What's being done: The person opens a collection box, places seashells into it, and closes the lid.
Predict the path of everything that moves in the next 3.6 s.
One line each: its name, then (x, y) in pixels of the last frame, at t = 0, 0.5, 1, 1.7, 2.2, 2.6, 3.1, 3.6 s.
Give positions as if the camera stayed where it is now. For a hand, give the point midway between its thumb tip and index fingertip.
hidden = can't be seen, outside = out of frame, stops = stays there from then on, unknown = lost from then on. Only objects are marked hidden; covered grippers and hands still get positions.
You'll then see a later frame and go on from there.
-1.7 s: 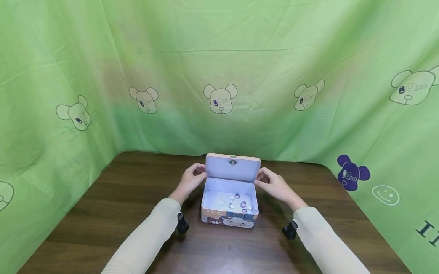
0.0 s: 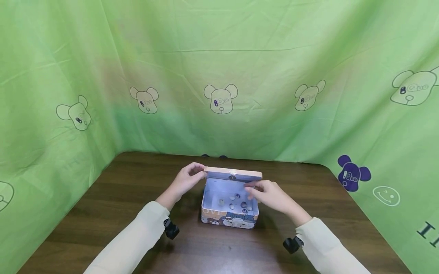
hinged lid of the bear-print tin box: (233, 175) (233, 178) (232, 182) (232, 188) (231, 193) (230, 196) stops
left hand: (218, 171) (217, 176) (217, 181) (216, 184) (217, 191) (218, 194) stops
right hand: (257, 188) (245, 191) (241, 199) (240, 212) (240, 224) (239, 229) stops

